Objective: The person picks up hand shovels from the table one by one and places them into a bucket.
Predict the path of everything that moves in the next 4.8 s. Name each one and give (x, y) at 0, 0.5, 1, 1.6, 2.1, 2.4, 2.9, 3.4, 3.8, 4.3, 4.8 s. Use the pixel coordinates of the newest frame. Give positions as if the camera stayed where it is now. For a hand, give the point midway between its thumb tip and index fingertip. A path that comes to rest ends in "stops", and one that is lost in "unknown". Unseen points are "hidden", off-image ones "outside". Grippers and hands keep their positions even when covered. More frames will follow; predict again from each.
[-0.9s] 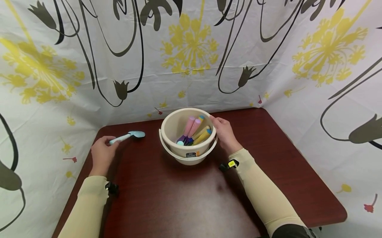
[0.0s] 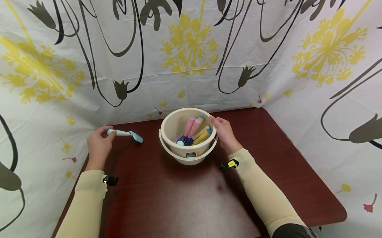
light blue toy shovel: (127, 134) (129, 131) (130, 131) (133, 125) (137, 119) (144, 113) (165, 106) (178, 114) (182, 121) (186, 128) (187, 132)
left hand: (117, 128) (118, 122) (122, 117) (128, 107) (130, 98) (137, 91) (159, 83) (174, 92) (179, 103) (185, 114) (188, 120)

